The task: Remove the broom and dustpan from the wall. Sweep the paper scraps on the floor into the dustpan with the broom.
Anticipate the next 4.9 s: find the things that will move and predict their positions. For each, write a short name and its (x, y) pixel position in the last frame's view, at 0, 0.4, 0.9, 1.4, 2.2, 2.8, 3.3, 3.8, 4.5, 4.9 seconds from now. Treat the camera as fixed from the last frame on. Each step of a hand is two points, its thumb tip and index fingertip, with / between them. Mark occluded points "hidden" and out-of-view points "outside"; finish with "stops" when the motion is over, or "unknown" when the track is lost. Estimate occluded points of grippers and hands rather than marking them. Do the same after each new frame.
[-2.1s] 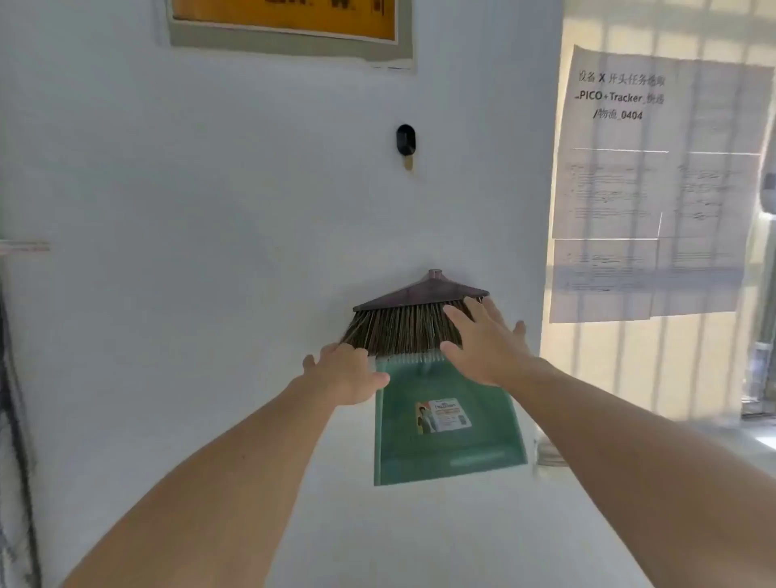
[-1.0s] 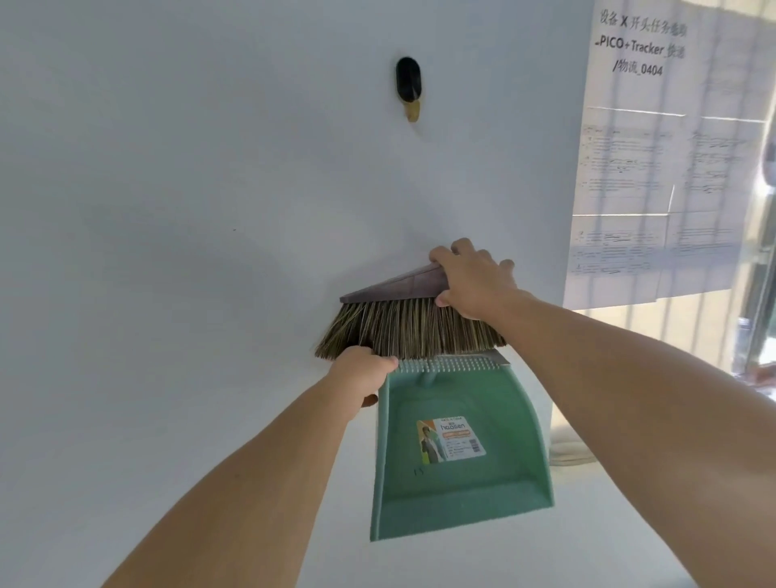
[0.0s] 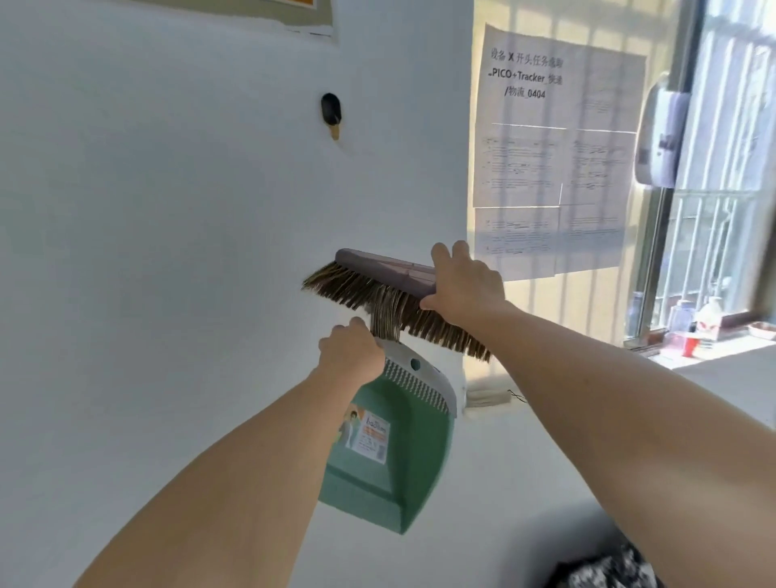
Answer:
brown bristle broom head: (398, 291) (477, 378) (560, 548) outside outside outside outside outside outside outside
green dustpan: (383, 436) (459, 558) outside outside outside outside outside outside outside outside
left hand: (376, 340)/(361, 336) (448, 438)/(442, 433) outside/(456, 585) outside outside outside outside outside outside outside
right hand: (424, 301)/(439, 260) (503, 377)/(508, 350) (616, 549)/(596, 508) outside outside outside outside outside outside outside

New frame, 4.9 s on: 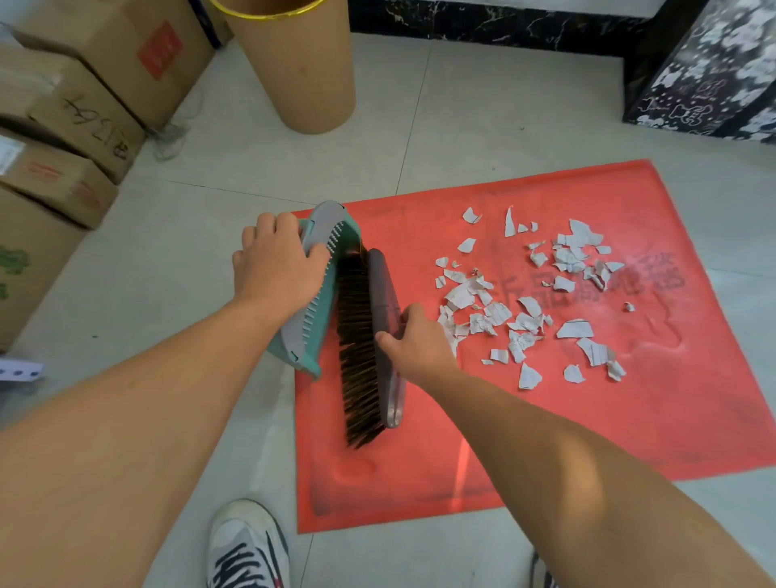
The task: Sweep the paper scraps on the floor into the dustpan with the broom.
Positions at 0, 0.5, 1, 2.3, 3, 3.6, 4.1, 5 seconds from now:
brown bristle broom head: (371, 342) (412, 303) (402, 339) (484, 311) (433, 245) (496, 272) (544, 230) (545, 230)
green dustpan: (315, 291) (317, 286) (316, 286) (348, 287) (345, 277) (353, 288) (395, 276) (408, 264)
left hand: (315, 241)/(298, 237) (318, 239)/(301, 234) (316, 242)/(301, 237) (349, 238)/(331, 243) (336, 232)/(324, 245) (346, 241)/(328, 249) (405, 229)/(386, 240) (411, 221)/(390, 237)
right hand: (382, 332)/(404, 326) (422, 298)/(440, 295) (416, 330)/(434, 323) (504, 302)/(518, 298) (444, 242)/(467, 247) (508, 279)/(527, 276) (563, 244)/(569, 225) (556, 248)/(547, 221)

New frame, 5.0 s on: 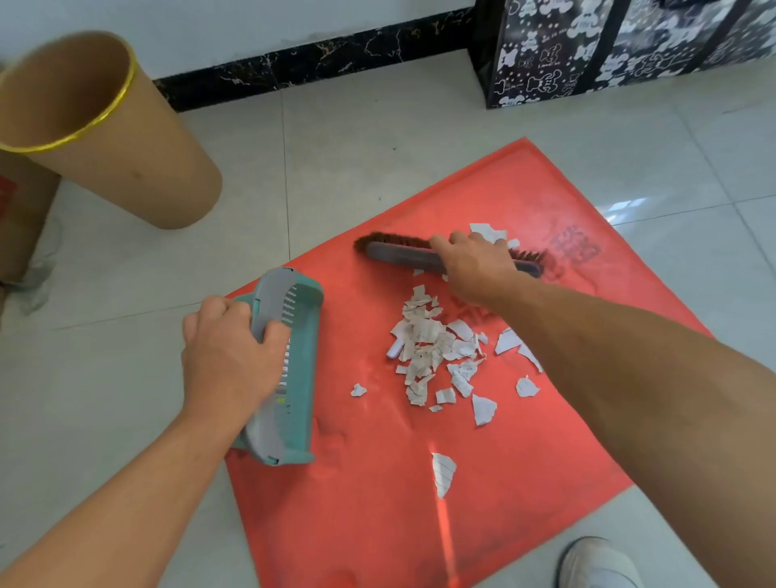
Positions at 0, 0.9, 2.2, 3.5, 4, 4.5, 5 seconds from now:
brown bristle broom head: (439, 255) (524, 225) (524, 265) (499, 281) (453, 244) (435, 309) (421, 385)
pile of white paper scraps: (441, 349) (441, 349) (441, 349) (441, 349) (441, 349) (436, 356) (416, 349)
left hand: (268, 321)/(253, 346) (275, 313)/(258, 340) (274, 311)/(259, 336) (276, 312)/(264, 333) (266, 310)/(253, 336) (276, 313)/(261, 334) (258, 317)/(243, 335)
right hand: (457, 269)/(438, 245) (545, 240)/(549, 220) (534, 276)/(536, 262) (516, 280)/(532, 269) (474, 257)/(470, 241) (458, 332)/(460, 308) (454, 385)/(443, 359)

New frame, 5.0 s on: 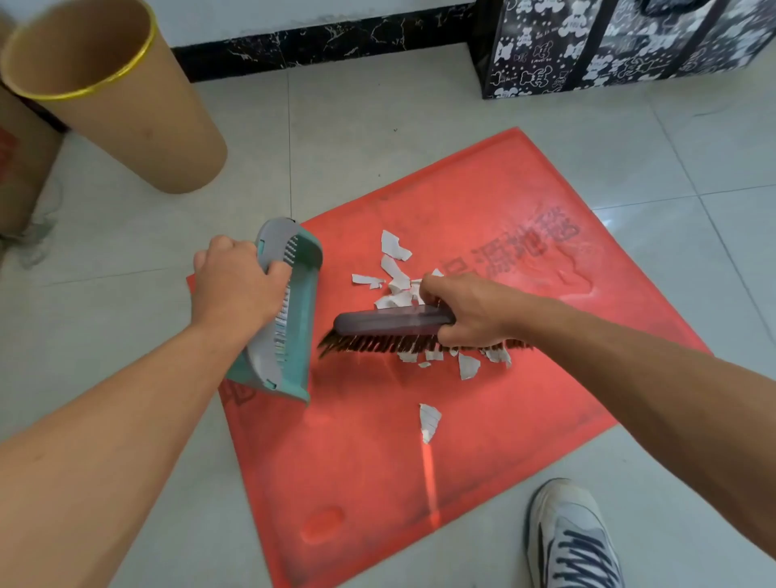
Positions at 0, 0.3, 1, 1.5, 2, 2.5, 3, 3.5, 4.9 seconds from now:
brown bristle broom head: (415, 330) (420, 400) (415, 364) (410, 359) (412, 261) (418, 217) (410, 219) (407, 258) (467, 299)
green dustpan: (284, 313) (272, 321) (273, 330) (272, 329) (272, 327) (280, 320) (283, 320) (289, 324) (268, 338)
pile of white paper scraps: (410, 297) (410, 297) (404, 306) (408, 303) (424, 315) (424, 315) (424, 315) (424, 316) (412, 318)
left hand: (270, 257)/(255, 274) (258, 264)/(241, 280) (262, 273)/(242, 286) (256, 275)/(239, 286) (263, 271)/(246, 280) (272, 269)/(258, 287) (278, 268)/(263, 285) (290, 268)/(273, 281) (203, 318)/(209, 324)
right hand: (444, 330)/(435, 307) (446, 385)/(427, 368) (454, 354)/(436, 338) (433, 358)/(428, 339) (434, 256)/(430, 233) (436, 223)/(431, 213) (437, 222)/(424, 205) (429, 262)/(417, 247) (463, 296)/(475, 282)

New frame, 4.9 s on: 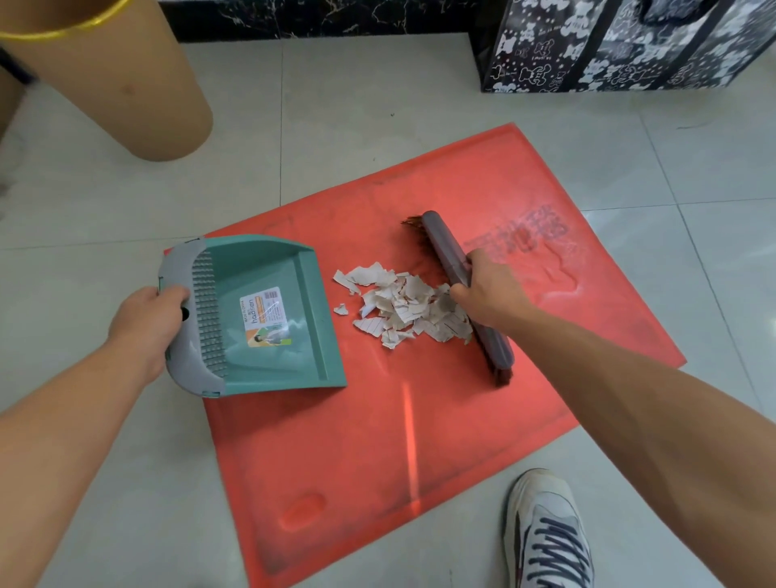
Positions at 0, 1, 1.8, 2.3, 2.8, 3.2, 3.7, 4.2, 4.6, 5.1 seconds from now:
brown bristle broom head: (461, 289) (362, 298) (410, 267) (337, 304) (381, 271) (389, 288) (333, 269) (393, 287) (376, 319) (356, 333)
green dustpan: (255, 318) (253, 318) (249, 320) (249, 318) (251, 318) (255, 319) (254, 320) (256, 325) (231, 372) (271, 376)
pile of white paper scraps: (403, 306) (334, 314) (315, 317) (302, 321) (286, 330) (287, 330) (280, 329) (289, 333) (264, 378) (301, 377)
left hand: (186, 293)/(192, 300) (176, 289)/(180, 296) (175, 293)/(179, 302) (177, 289)/(179, 298) (179, 289)/(178, 295) (215, 299)/(178, 304) (221, 308)/(181, 306) (217, 310)/(178, 304) (189, 362)/(150, 351) (226, 373)/(192, 370)
right hand: (457, 285)/(469, 272) (357, 284)/(370, 271) (409, 258)/(420, 248) (334, 291)/(350, 275) (382, 262)/(393, 250) (385, 274)/(399, 268) (351, 271)/(355, 244) (394, 276)/(400, 254) (378, 306)/(389, 292) (361, 318)/(368, 299)

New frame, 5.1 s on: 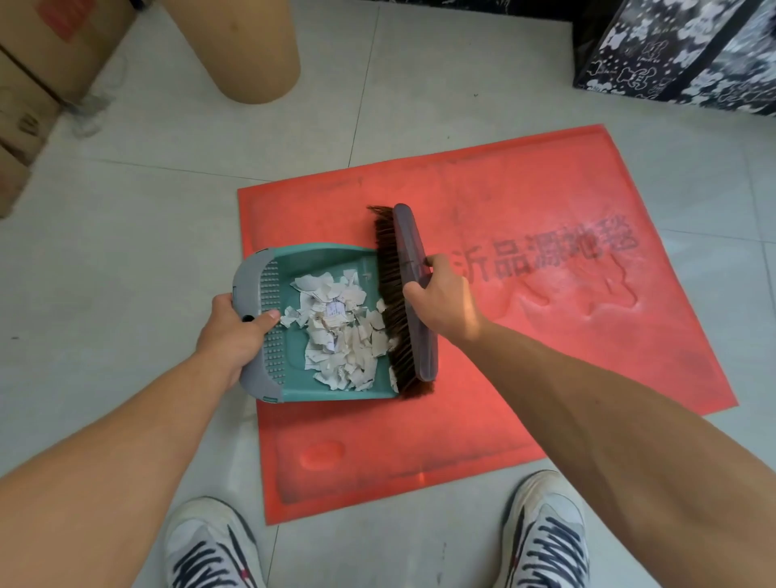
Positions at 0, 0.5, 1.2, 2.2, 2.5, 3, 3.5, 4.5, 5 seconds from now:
brown bristle broom head: (405, 298) (410, 267) (404, 297) (401, 304) (414, 277) (436, 296) (427, 289) (389, 303) (490, 287)
green dustpan: (315, 323) (318, 320) (308, 323) (310, 319) (310, 320) (311, 320) (310, 320) (318, 325) (349, 329)
pile of white paper scraps: (339, 331) (338, 329) (331, 332) (332, 330) (331, 329) (331, 331) (333, 330) (334, 333) (360, 335)
left hand: (277, 309)/(247, 300) (279, 304)/(249, 291) (267, 308)/(238, 298) (270, 304)/(242, 295) (269, 304)/(241, 295) (270, 303)/(242, 294) (270, 303)/(241, 295) (273, 310)/(252, 305) (303, 312)/(283, 305)
right hand: (414, 284)/(423, 269) (427, 257)/(433, 229) (413, 285)/(416, 261) (407, 290)/(414, 271) (426, 266)/(428, 236) (437, 293)/(444, 274) (435, 285)/(442, 265) (402, 297)/(403, 268) (494, 286)/(502, 263)

